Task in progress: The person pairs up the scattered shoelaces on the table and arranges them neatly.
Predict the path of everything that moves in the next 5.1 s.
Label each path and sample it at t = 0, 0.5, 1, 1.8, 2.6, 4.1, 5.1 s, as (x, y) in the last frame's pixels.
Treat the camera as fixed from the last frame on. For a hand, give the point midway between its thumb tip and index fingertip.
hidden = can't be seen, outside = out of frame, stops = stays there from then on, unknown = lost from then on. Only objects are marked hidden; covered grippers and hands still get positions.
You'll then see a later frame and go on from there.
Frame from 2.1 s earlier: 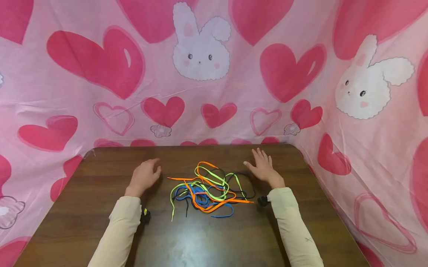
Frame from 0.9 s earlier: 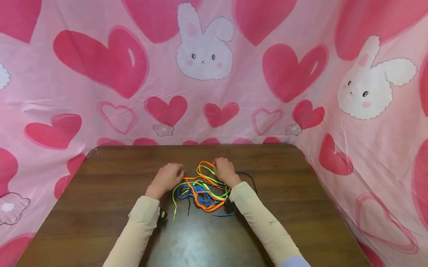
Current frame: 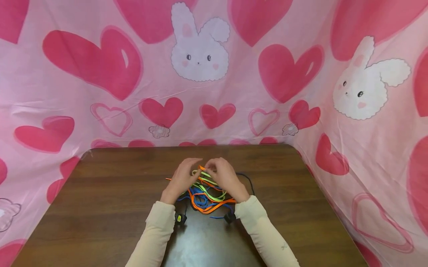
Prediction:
orange shoelace: (203, 170) (206, 167) (208, 163) (210, 158) (211, 153) (207, 148) (204, 149)
left hand: (201, 167) (207, 169) (201, 167) (195, 162) (185, 155) (163, 148) (137, 148)
right hand: (204, 172) (209, 168) (215, 165) (227, 157) (242, 152) (267, 147) (278, 146)

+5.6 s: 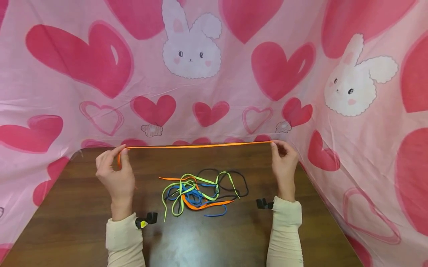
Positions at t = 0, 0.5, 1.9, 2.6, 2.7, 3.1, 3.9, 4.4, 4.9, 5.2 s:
orange shoelace: (195, 146) (193, 147) (192, 159) (190, 163) (191, 163) (190, 165) (192, 158) stops
left hand: (121, 147) (110, 150) (102, 164) (111, 168) (112, 168) (115, 172) (121, 165) (124, 161) stops
right hand: (275, 143) (276, 143) (274, 157) (267, 159) (266, 159) (263, 163) (262, 157) (262, 155) stops

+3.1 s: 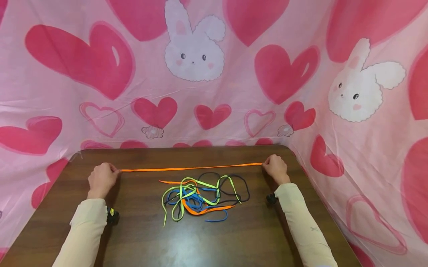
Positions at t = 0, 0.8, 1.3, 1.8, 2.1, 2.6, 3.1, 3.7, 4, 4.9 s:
orange shoelace: (191, 168) (193, 161) (193, 157) stops
orange shoelace: (189, 210) (189, 210) (189, 210) (189, 210) (189, 210) (189, 210) (189, 210) (189, 210) (189, 207) (200, 187)
left hand: (114, 174) (121, 167) (123, 163) (124, 162) (124, 163) (123, 158) (153, 163) (178, 194) (185, 191) (198, 192)
right hand: (265, 166) (264, 161) (264, 158) (263, 157) (263, 156) (262, 156) (235, 161) (188, 216) (191, 213) (206, 190)

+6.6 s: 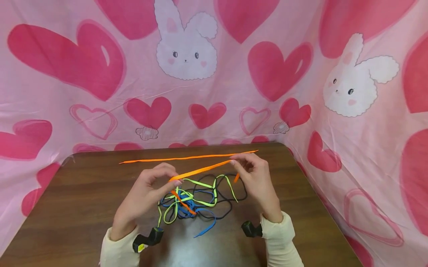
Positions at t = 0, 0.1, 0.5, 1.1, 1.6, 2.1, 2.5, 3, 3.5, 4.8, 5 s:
orange shoelace: (197, 171) (196, 171) (194, 166) (195, 163) (195, 158) (194, 157) (196, 155) (197, 154) (197, 154) (198, 157) (202, 157)
left hand: (180, 186) (178, 184) (170, 176) (164, 171) (154, 164) (146, 161) (137, 157) (133, 157) (125, 155) (116, 155) (118, 153)
right hand: (230, 162) (231, 162) (234, 161) (241, 157) (246, 154) (250, 156) (257, 153) (261, 151) (267, 149) (281, 148) (284, 148)

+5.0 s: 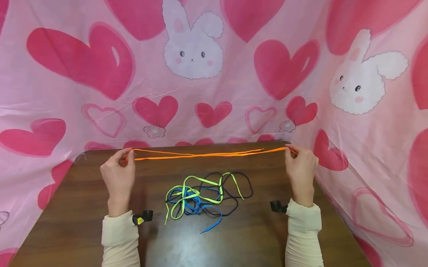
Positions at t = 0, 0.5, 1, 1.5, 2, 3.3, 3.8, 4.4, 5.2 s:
orange shoelace: (208, 154) (204, 156) (202, 163) (198, 162) (197, 164) (197, 157) stops
left hand: (127, 150) (126, 158) (126, 164) (126, 163) (127, 170) (129, 163) (130, 163) (130, 164) (123, 157)
right hand: (290, 146) (286, 151) (279, 155) (272, 158) (268, 161) (265, 155) stops

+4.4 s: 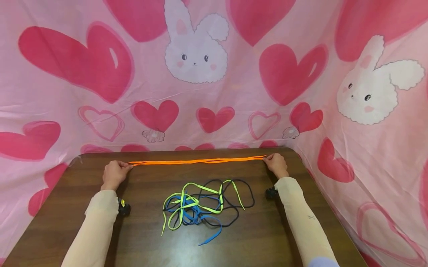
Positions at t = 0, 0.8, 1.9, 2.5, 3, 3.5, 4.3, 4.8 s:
neon green shoelace: (197, 185) (197, 185) (197, 185) (199, 197) (199, 203) (205, 190) (209, 185) (210, 181)
left hand: (127, 169) (120, 162) (184, 182) (182, 184) (194, 182) (205, 187) (204, 193) (200, 189)
right hand: (266, 161) (265, 162) (203, 192) (206, 207) (204, 208) (206, 196) (216, 189) (225, 183)

